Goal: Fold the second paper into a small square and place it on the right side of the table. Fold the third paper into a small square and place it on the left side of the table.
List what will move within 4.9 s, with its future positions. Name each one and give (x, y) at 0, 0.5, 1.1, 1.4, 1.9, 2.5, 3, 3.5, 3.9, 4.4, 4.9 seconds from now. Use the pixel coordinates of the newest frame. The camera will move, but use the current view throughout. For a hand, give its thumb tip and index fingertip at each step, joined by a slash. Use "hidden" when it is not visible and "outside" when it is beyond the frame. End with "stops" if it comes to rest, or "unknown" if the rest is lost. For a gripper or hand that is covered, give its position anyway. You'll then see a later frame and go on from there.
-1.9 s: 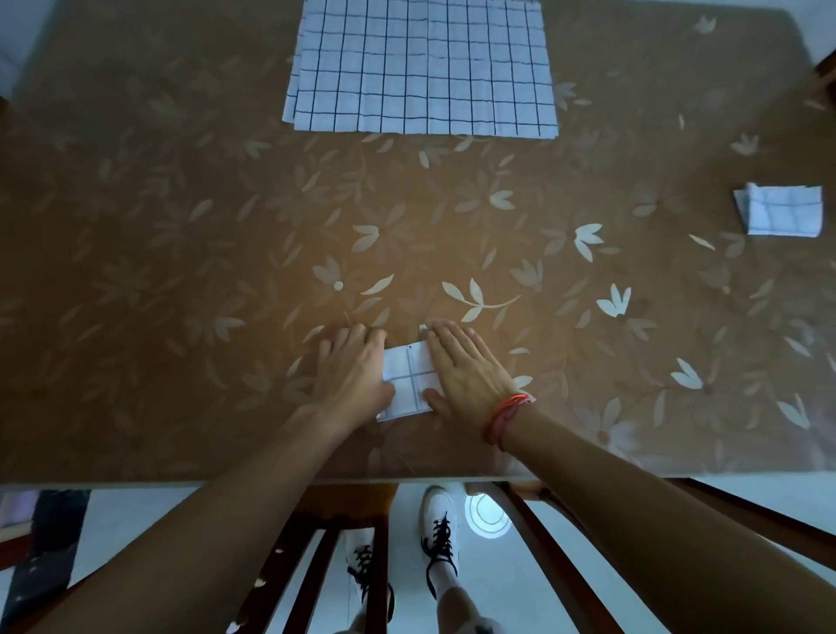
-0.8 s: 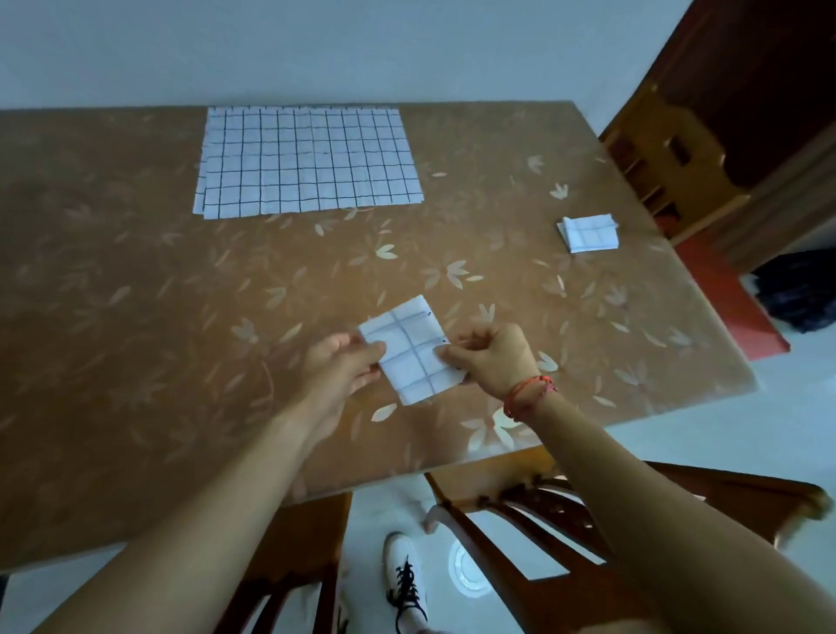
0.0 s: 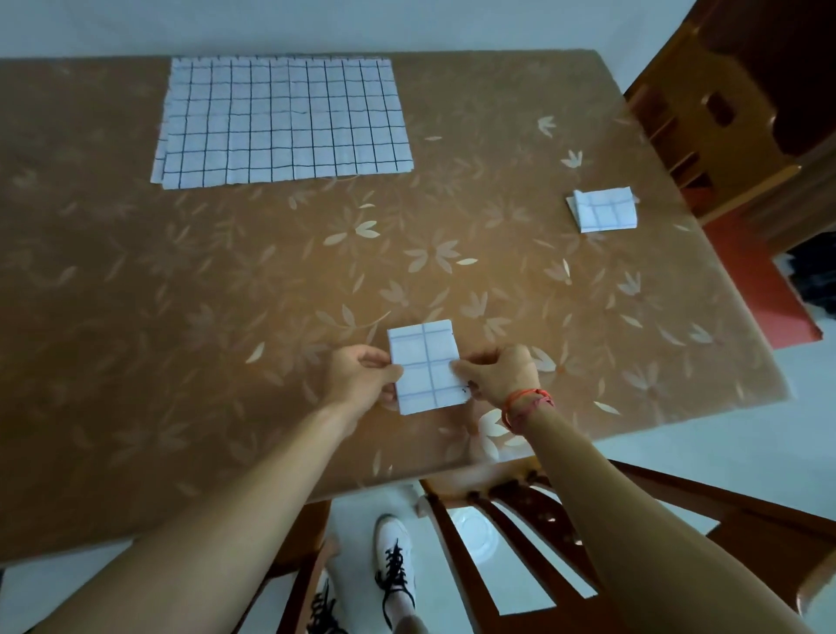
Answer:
left hand: (397, 372)/(390, 365) (404, 364)/(397, 356) (406, 370)/(404, 338) (406, 374)/(401, 340) (392, 340)/(386, 319) (389, 357)/(393, 358) (388, 357)/(395, 356) (388, 358)/(395, 358) (365, 336)/(370, 331) (262, 245)/(249, 233) (239, 186)/(228, 172)
right hand: (452, 366)/(459, 371) (456, 356)/(454, 354) (424, 359)/(418, 327) (410, 367)/(413, 330) (447, 345)/(444, 321) (467, 341)/(460, 354) (466, 344)/(456, 354) (464, 346)/(451, 348) (454, 313)/(448, 303) (336, 244)/(342, 212) (324, 180)/(335, 157)

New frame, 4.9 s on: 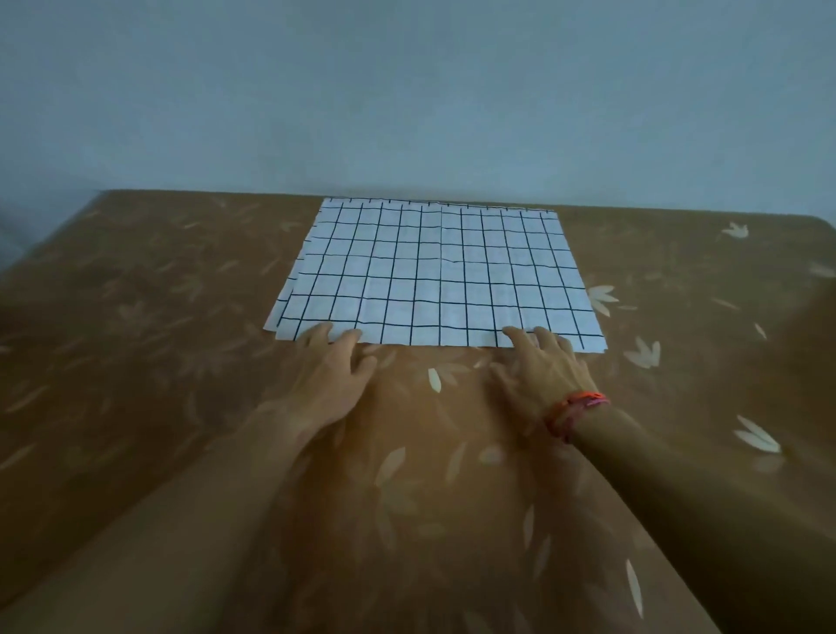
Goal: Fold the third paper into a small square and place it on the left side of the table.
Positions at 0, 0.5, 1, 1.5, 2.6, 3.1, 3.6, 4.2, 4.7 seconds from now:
white checked paper: (441, 272) (438, 275) (437, 297) (373, 356) outside outside outside outside outside
left hand: (371, 352)/(359, 328) (375, 342)/(360, 318) (332, 347)/(346, 332) (264, 494)/(281, 459) outside unknown
right hand: (490, 357)/(505, 325) (493, 347)/(516, 336) (463, 373)/(488, 334) (315, 453)/(317, 450) outside outside outside outside outside

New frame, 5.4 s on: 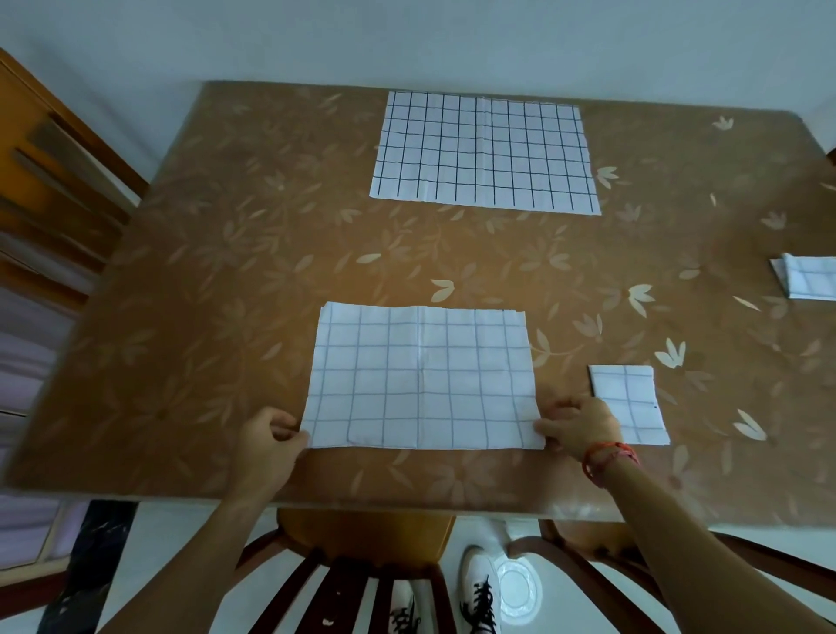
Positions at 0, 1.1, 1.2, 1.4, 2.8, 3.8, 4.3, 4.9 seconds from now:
white checked paper: (422, 375) (420, 376) (420, 376) (420, 376) (420, 376) (426, 374) (437, 376) (456, 450)
left hand: (308, 433)/(298, 423) (401, 482)/(396, 438) (398, 482)/(392, 439) (390, 482)/(381, 438) (450, 461)/(443, 421) (466, 460)/(447, 416) (441, 458)/(453, 419) (391, 524)/(398, 487)
right hand: (529, 424)/(543, 412) (406, 480)/(428, 438) (404, 490)/(418, 438) (402, 497)/(417, 447) (550, 434)/(544, 433) (493, 422)/(499, 435) (544, 490)/(549, 444) (542, 504)/(536, 514)

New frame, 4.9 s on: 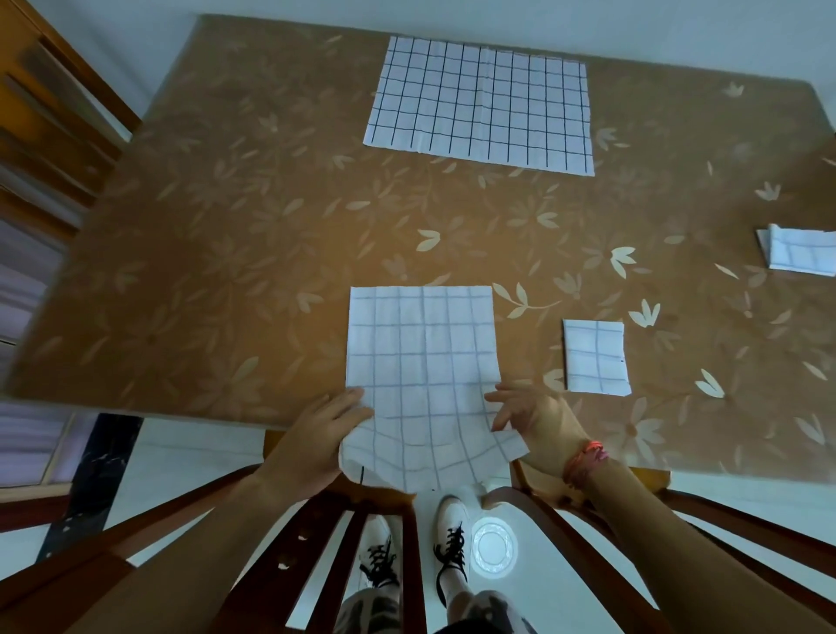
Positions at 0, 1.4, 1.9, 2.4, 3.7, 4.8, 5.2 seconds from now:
white checked paper: (426, 386) (423, 342) (421, 339) (421, 339) (421, 339) (421, 339) (440, 336)
left hand: (360, 447)/(369, 416) (363, 376)/(354, 345) (399, 420)/(401, 380) (407, 428)/(399, 381) (401, 409)/(403, 382) (408, 409)/(411, 376) (436, 419)/(426, 372)
right hand: (501, 438)/(493, 444) (492, 367)/(503, 354) (462, 372)/(471, 342) (407, 417)/(425, 372) (501, 380)/(497, 367) (478, 346)/(481, 342) (482, 368)/(491, 370)

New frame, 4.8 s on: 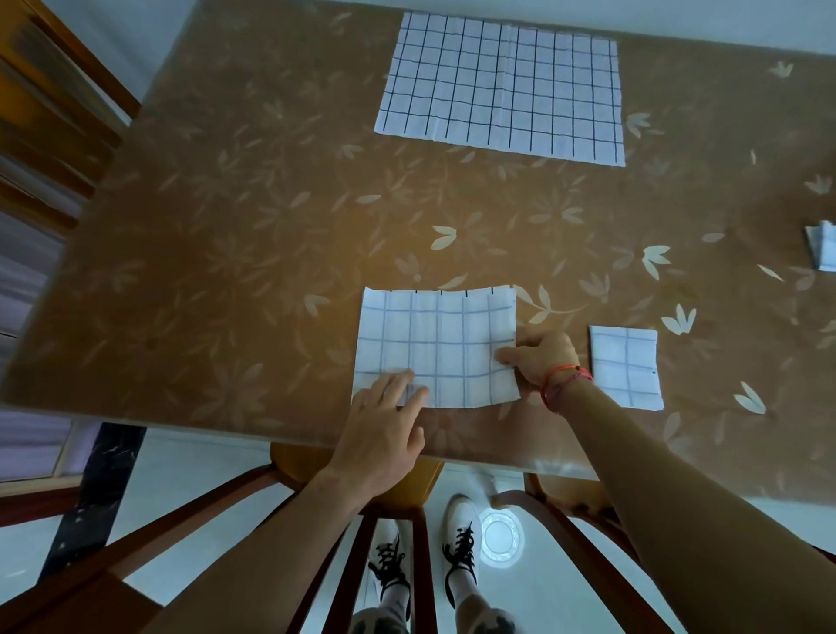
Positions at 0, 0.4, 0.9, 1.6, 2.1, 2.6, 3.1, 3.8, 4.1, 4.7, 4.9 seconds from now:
white checked paper: (436, 348) (457, 345) (446, 364) (439, 421) (438, 404) (437, 374) stops
left hand: (422, 423)/(425, 387) (452, 435)/(442, 384) (427, 425)/(428, 383) (375, 450)/(388, 427) (376, 429)/(380, 425) (381, 383)/(372, 361) (380, 388)/(380, 362) (389, 391)/(386, 353) (387, 392)/(384, 355) (390, 391)/(385, 356) (390, 375)/(388, 346)
right hand: (498, 356)/(501, 350) (503, 381)/(513, 384) (489, 448)/(489, 400) (521, 445)/(490, 437) (491, 430)/(496, 447) (486, 385)/(497, 403) (485, 379)/(506, 402) (428, 378)/(431, 348) (390, 395)/(403, 351) (452, 399)/(479, 356) (453, 399)/(474, 353)

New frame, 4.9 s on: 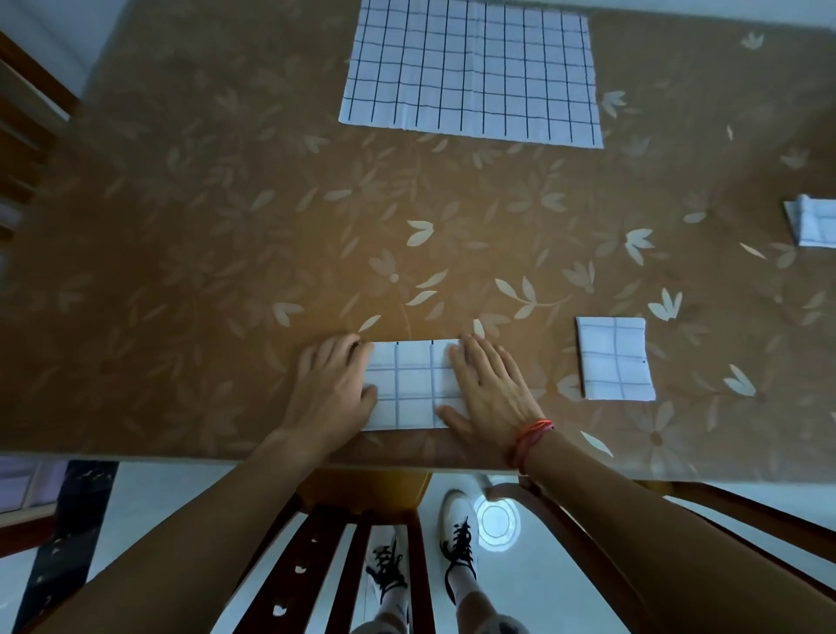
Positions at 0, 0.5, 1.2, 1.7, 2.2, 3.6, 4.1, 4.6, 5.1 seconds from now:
white checked paper: (418, 384) (426, 386) (425, 386) (425, 388) (425, 371) (432, 380) (430, 364) (431, 360) (436, 358)
left hand: (371, 384)/(368, 352) (368, 365)/(372, 340) (363, 373)/(378, 347) (364, 370)/(370, 354) (362, 343)/(370, 319) (393, 402)/(393, 391) (391, 376)/(386, 360) (394, 377)/(397, 348) (393, 377)/(393, 346)
right hand: (440, 404)/(459, 354) (448, 389)/(446, 324) (447, 375)/(439, 327) (447, 374)/(441, 331) (458, 343)/(444, 343) (466, 429)/(465, 405) (462, 368)/(468, 369) (456, 355)/(469, 357) (404, 368)/(403, 332)

